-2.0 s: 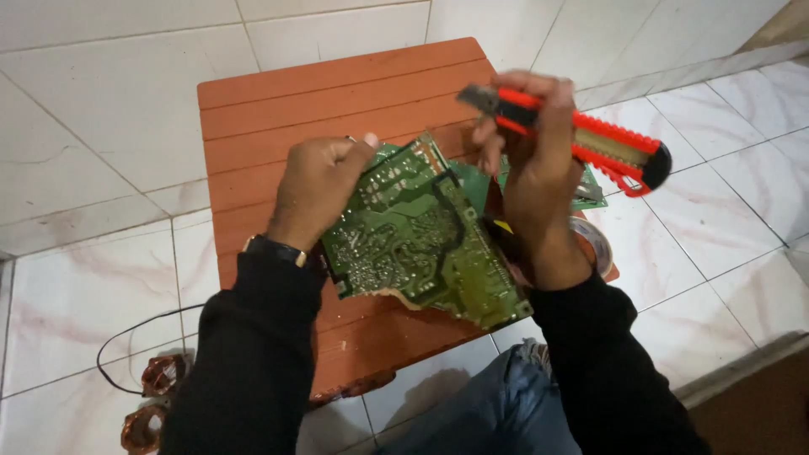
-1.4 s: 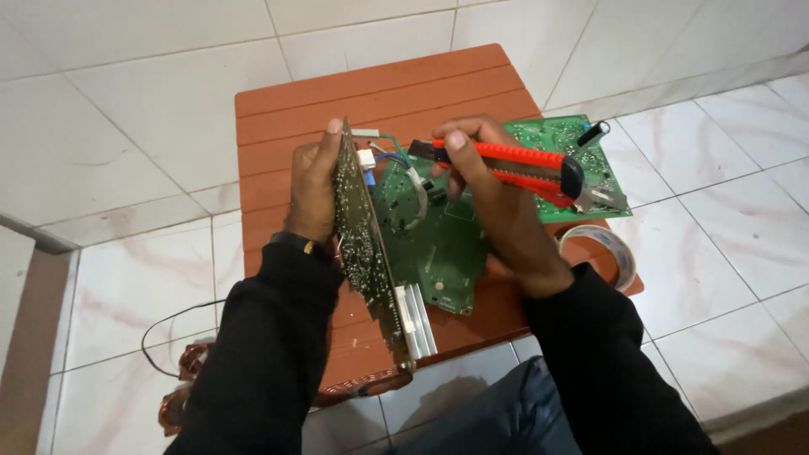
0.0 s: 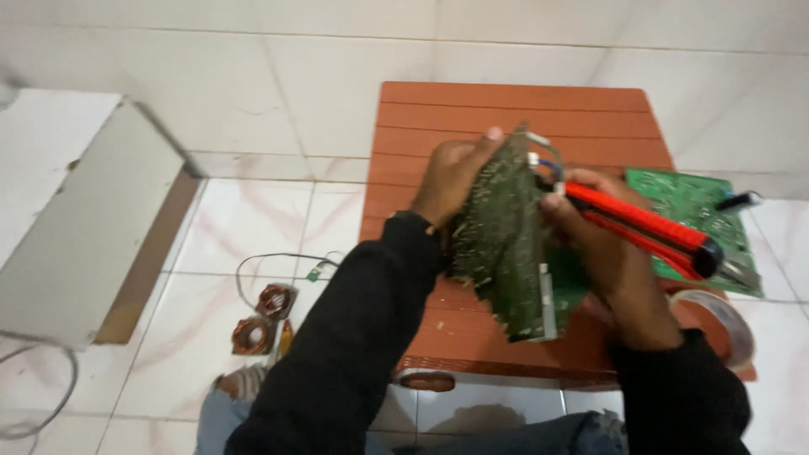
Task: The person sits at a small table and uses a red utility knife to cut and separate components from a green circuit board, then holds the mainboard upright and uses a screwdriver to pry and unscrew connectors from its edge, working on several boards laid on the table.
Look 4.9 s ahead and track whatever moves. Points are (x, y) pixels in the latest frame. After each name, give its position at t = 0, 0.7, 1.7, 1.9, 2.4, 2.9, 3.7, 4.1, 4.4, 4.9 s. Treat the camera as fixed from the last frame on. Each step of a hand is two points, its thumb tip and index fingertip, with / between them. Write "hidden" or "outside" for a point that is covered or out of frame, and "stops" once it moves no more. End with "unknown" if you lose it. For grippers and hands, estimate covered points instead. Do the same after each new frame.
red utility knife: (628, 224) (623, 232) (620, 243) (615, 247) (644, 228) (669, 211) (646, 219) (642, 214) (662, 218) (667, 213)
broken olive-green circuit board: (508, 234) (501, 235) (491, 241) (484, 241) (484, 248) (484, 211) (468, 200) (462, 197) (452, 196) (451, 198)
left hand: (495, 133)/(482, 186) (488, 126)/(466, 178) (493, 139)/(483, 193) (491, 137)/(485, 190) (496, 133)/(480, 187) (429, 126)/(423, 167) (419, 126)/(421, 158) (532, 189)/(512, 171) (523, 185)/(502, 169) (521, 202)/(506, 184)
right hand: (543, 199)/(551, 182) (541, 199)/(554, 180) (539, 203)/(546, 200) (537, 206)/(539, 204) (571, 193)/(565, 200) (591, 209)/(582, 223) (596, 173)/(589, 179) (588, 173)/(583, 179) (592, 186)/(586, 201) (594, 194)/(588, 210)

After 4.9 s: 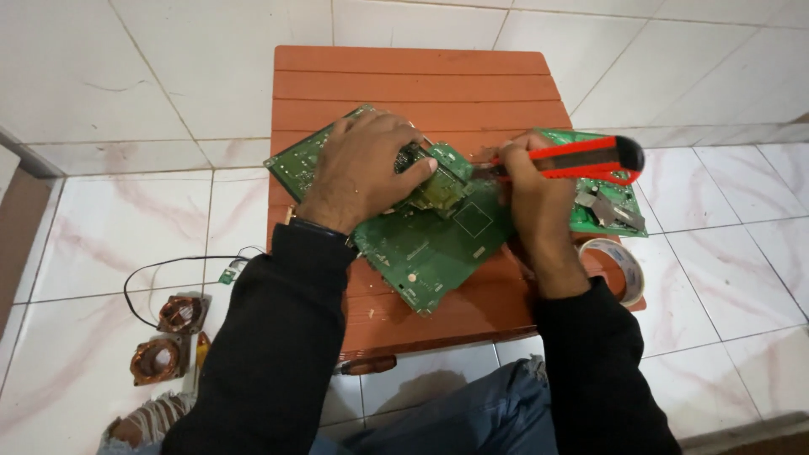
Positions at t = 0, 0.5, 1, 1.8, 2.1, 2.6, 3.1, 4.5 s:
red utility knife: (565, 161) (547, 165) (579, 173) (548, 188) (539, 191) (524, 199) (537, 195) (520, 203)
right hand: (502, 148)/(498, 164) (490, 142)/(484, 161) (513, 144)/(498, 166) (482, 166)/(477, 192) (470, 167)/(462, 192) (457, 171)/(446, 192) (469, 170)/(452, 199) (450, 188)/(439, 193)

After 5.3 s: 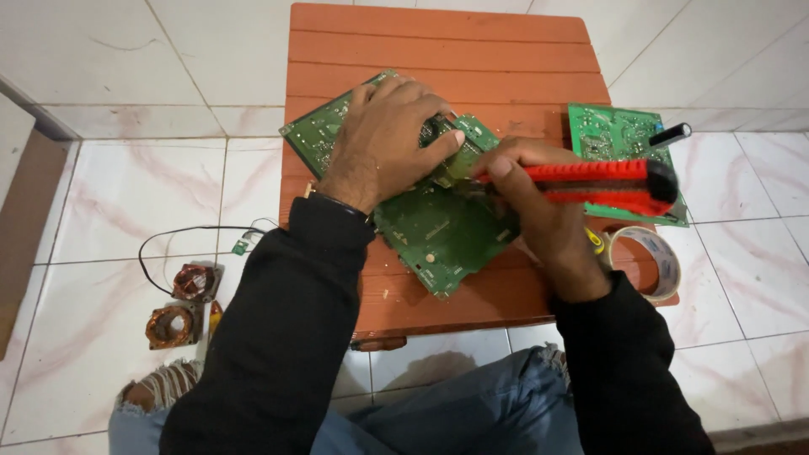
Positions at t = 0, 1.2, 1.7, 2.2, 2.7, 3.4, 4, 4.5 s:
red utility knife: (575, 183) (558, 191) (569, 184) (558, 190) (569, 184) (551, 188) (547, 186) (566, 177)
right hand: (495, 165)/(481, 182) (478, 170)/(468, 180) (491, 170)/(476, 183) (479, 166)/(470, 183) (495, 163)/(474, 174) (476, 166)/(464, 178) (470, 166)/(460, 174) (484, 169)/(472, 193)

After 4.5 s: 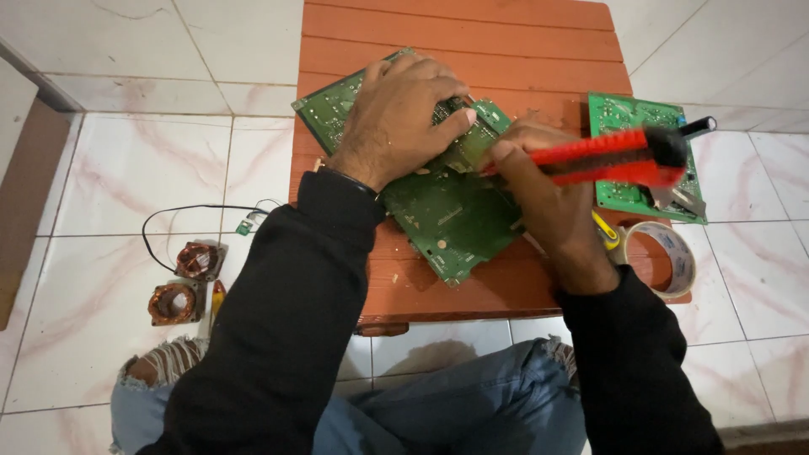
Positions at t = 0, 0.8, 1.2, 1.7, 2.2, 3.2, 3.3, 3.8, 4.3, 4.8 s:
red utility knife: (588, 162) (569, 173) (571, 171) (572, 171) (571, 171) (587, 164) (578, 164) (571, 169) (571, 170) (581, 167)
right hand: (503, 151)/(487, 176) (490, 144)/(477, 156) (490, 147)/(477, 158) (491, 149)/(479, 158) (488, 149)/(476, 157) (516, 139)/(498, 154) (507, 141)/(493, 153) (491, 147)/(483, 157) (491, 149)/(479, 158) (502, 145)/(492, 158)

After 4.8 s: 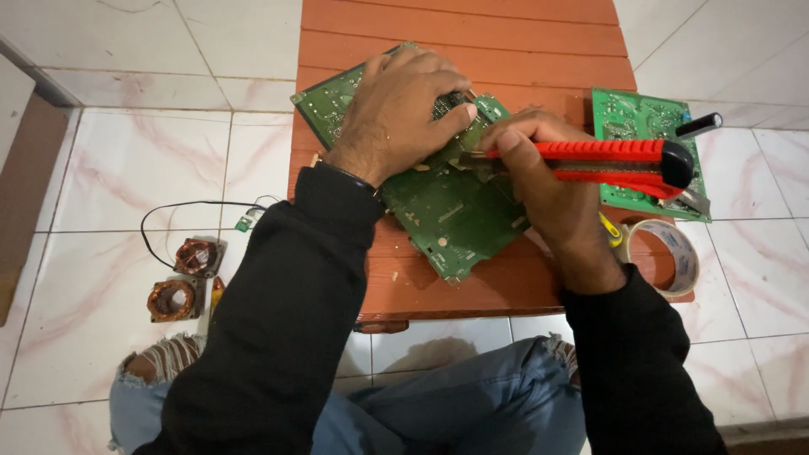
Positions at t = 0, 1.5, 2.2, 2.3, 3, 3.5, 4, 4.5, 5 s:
right hand: (504, 139)/(494, 153) (515, 132)/(491, 140) (490, 140)/(478, 147) (490, 140)/(478, 147) (494, 136)/(482, 151) (510, 133)/(497, 157) stops

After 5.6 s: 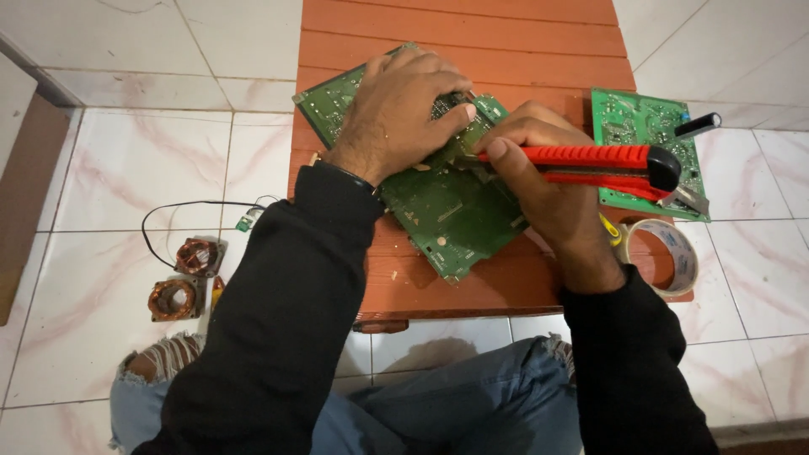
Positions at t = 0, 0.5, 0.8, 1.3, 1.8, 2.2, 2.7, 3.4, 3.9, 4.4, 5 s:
red utility knife: (578, 164) (584, 161) (576, 161) (577, 156) (594, 146) (609, 151) (584, 293) (563, 287) (575, 288) (576, 279) (586, 275)
broken olive-green circuit board: (401, 107) (401, 109) (401, 107) (402, 108) (403, 106) (403, 106) (412, 109) (426, 119) (428, 131) (438, 145) (468, 149)
left hand: (466, 108)/(465, 89) (466, 108)/(465, 91) (466, 107)/(465, 89) (467, 109)/(466, 88) (467, 106)/(466, 87) (468, 106)/(468, 89) (482, 100)/(480, 88) (457, 101)/(449, 65) (407, 188)/(402, 102) (450, 180)/(399, 120) (465, 182)/(405, 160)
right hand: (487, 144)/(484, 161) (500, 141)/(489, 159) (486, 148)/(483, 159) (491, 145)/(484, 158) (506, 147)/(500, 179) (545, 120)/(514, 151) (500, 270)/(518, 213) (502, 260)/(520, 213) (518, 254)/(534, 214) (523, 249)/(545, 213) (535, 243)/(556, 212)

